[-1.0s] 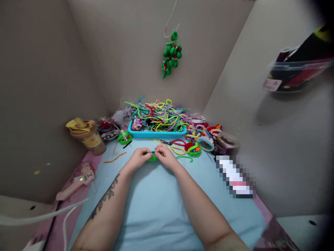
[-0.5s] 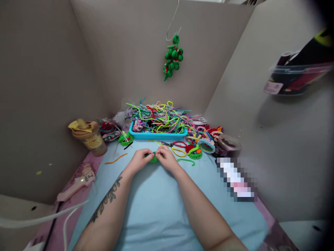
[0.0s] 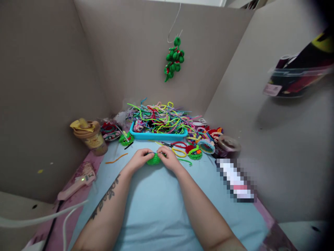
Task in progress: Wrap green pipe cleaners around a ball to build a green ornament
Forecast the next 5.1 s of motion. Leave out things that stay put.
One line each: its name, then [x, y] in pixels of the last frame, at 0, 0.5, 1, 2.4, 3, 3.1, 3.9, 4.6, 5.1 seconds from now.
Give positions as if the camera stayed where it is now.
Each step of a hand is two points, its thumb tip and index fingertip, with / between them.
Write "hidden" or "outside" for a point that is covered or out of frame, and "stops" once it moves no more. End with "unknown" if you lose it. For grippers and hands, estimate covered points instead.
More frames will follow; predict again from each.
green woven ornament with blue rim: [154, 160] [147, 149] [133, 143] [140, 143] [154, 148] [157, 148] [157, 150] stops
green pipe cleaner: [184, 160] [158, 146] [156, 142] [160, 142] [171, 157] [173, 158] [170, 153] [173, 157] [173, 154]
left hand: [155, 155]/[154, 157] [146, 146]/[146, 148] [131, 140]/[132, 139] [138, 142]/[138, 143] [151, 149]/[152, 149] [153, 151]/[154, 151] [154, 152]/[154, 152] [155, 153]/[156, 153] [156, 154]/[154, 151]
right hand: [159, 154]/[157, 154] [164, 150]/[161, 149] [175, 144]/[173, 144] [174, 152]/[171, 151] [168, 148]/[166, 146] [166, 148]/[166, 148] [163, 152]/[163, 151] [163, 151]/[165, 146] [168, 147]/[168, 148]

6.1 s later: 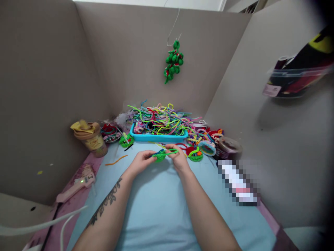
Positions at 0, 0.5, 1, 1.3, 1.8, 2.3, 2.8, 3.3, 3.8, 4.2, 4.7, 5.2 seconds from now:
green woven ornament with blue rim: [160, 155] [159, 157] [160, 158] [161, 159] [159, 159] [161, 159] [160, 159] [159, 158] [159, 157] [159, 155] [158, 152] [153, 149]
green pipe cleaner: [172, 151] [168, 149] [165, 149] [155, 157] [156, 157] [154, 158] [158, 156] [159, 154] [157, 160] [165, 166] [166, 161] [172, 152]
left hand: [158, 158]/[159, 156] [158, 159]/[161, 154] [158, 160]/[162, 155] [159, 161]/[162, 158] [158, 160]/[161, 159] [159, 162]/[162, 156] [159, 161]/[161, 157] [158, 159]/[158, 157] [157, 158]/[154, 156] [158, 160]/[154, 158] [156, 157]/[153, 156] [152, 152]/[149, 151]

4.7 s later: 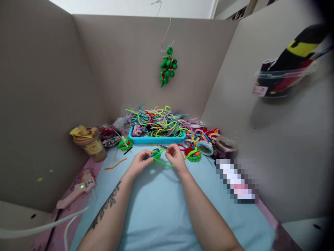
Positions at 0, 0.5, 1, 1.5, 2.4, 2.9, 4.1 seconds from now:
green woven ornament with blue rim: [156, 154] [151, 152] [154, 159] [154, 161] [156, 164] [155, 165] [151, 152]
green pipe cleaner: [165, 163] [170, 153] [168, 167] [172, 168] [174, 159] [172, 162] [172, 165]
right hand: [165, 154]/[167, 150] [166, 154]/[167, 153] [160, 155]/[160, 154] [160, 157]/[159, 155] [161, 159]/[158, 158] [159, 162]/[158, 162] [155, 160]/[155, 160]

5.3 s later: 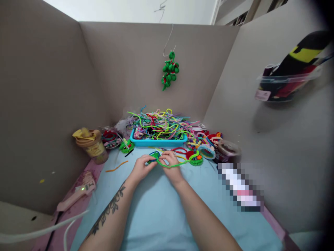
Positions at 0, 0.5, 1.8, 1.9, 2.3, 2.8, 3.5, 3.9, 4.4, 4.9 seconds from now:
green woven ornament with blue rim: [154, 157] [155, 159] [155, 158] [156, 159] [158, 162] [157, 164] [159, 161] stops
green pipe cleaner: [173, 166] [171, 171] [172, 160] [173, 158] [174, 155] [169, 155] [172, 151] stops
left hand: [157, 163]/[157, 161] [157, 167]/[158, 166] [156, 160]/[156, 158] [156, 160]/[157, 158] [158, 162]/[158, 159] [157, 160]/[155, 164] [156, 159]/[156, 162] [156, 159]/[156, 163] [152, 156]/[155, 157] [154, 157]/[157, 158]
right hand: [161, 159]/[159, 159] [159, 163]/[158, 162] [159, 158]/[158, 159] [161, 157]/[161, 158] [162, 157]/[164, 157] [159, 159]/[160, 159] [164, 155]/[165, 155] stops

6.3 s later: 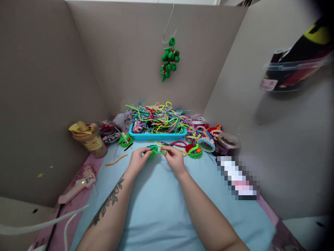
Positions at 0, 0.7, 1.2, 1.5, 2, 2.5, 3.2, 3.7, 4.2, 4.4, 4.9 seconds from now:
green woven ornament with blue rim: [153, 150] [153, 150] [155, 150] [156, 151] [158, 153] [157, 150] [159, 153] [157, 151] [157, 154] [158, 153] [157, 150]
green pipe cleaner: [162, 151] [162, 155] [166, 151] [166, 150] [169, 148] [168, 151] [169, 150] [166, 149] [164, 147] [163, 145] [162, 143]
left hand: [151, 152]/[152, 150] [152, 153]/[152, 151] [153, 154]/[154, 152] [153, 154]/[154, 152] [156, 156]/[156, 152] [155, 156]/[156, 152] [155, 157]/[158, 153] [154, 155]/[156, 152] [156, 156]/[155, 152] [156, 155]/[155, 151] [156, 156]/[158, 152]
right hand: [163, 151]/[162, 148] [164, 152]/[160, 151] [165, 148]/[166, 148] [165, 151]/[164, 148] [169, 148]/[168, 147] [166, 149]/[165, 148] [167, 150]/[168, 149] [164, 149]/[163, 148] [163, 150]/[164, 150] [164, 150]/[165, 149] [159, 153]/[156, 153]

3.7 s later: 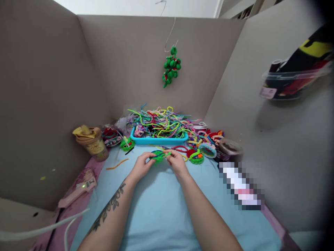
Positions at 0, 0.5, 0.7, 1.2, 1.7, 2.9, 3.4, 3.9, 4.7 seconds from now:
green pipe cleaner: [168, 154] [165, 152] [164, 150] [163, 148] [153, 162] [170, 161] [168, 160] [168, 162] [169, 159]
right hand: [165, 154]/[164, 153] [164, 154]/[165, 155] [165, 154]/[166, 154] [160, 158]/[157, 158] [155, 166]/[156, 170] [163, 155]/[161, 155] [160, 159]/[158, 155] [157, 163]/[156, 162] [161, 156]/[159, 157]

